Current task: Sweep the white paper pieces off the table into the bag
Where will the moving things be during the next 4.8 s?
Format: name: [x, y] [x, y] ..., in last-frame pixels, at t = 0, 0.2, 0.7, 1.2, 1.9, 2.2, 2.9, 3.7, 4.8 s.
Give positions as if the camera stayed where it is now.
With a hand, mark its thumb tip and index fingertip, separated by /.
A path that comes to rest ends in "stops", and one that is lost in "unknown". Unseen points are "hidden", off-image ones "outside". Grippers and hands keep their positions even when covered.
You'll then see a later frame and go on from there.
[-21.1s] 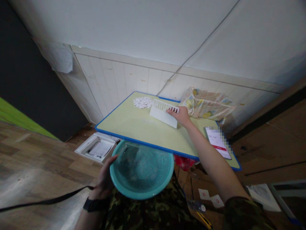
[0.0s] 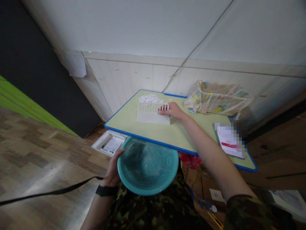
white slotted plastic divider: [153, 114] [154, 112] [152, 115] [153, 115] [163, 115] [163, 116] [161, 121] [161, 113] [160, 113]
right hand: [157, 114]/[159, 111] [158, 113]/[160, 111] [157, 115]/[159, 113] [157, 115]/[158, 113] [168, 113]/[169, 110] [168, 115]/[169, 112] [167, 119]/[166, 116] [166, 114]/[167, 110] [164, 113]/[165, 110]

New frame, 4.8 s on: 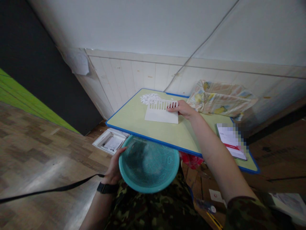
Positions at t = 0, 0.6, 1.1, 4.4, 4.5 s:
white slotted plastic divider: [162, 112] [161, 113] [163, 112] [163, 118] [165, 118]
right hand: [166, 112]/[167, 109] [167, 113]/[167, 110] [168, 112]/[168, 108] [169, 118]/[168, 115] [170, 117]/[169, 114]

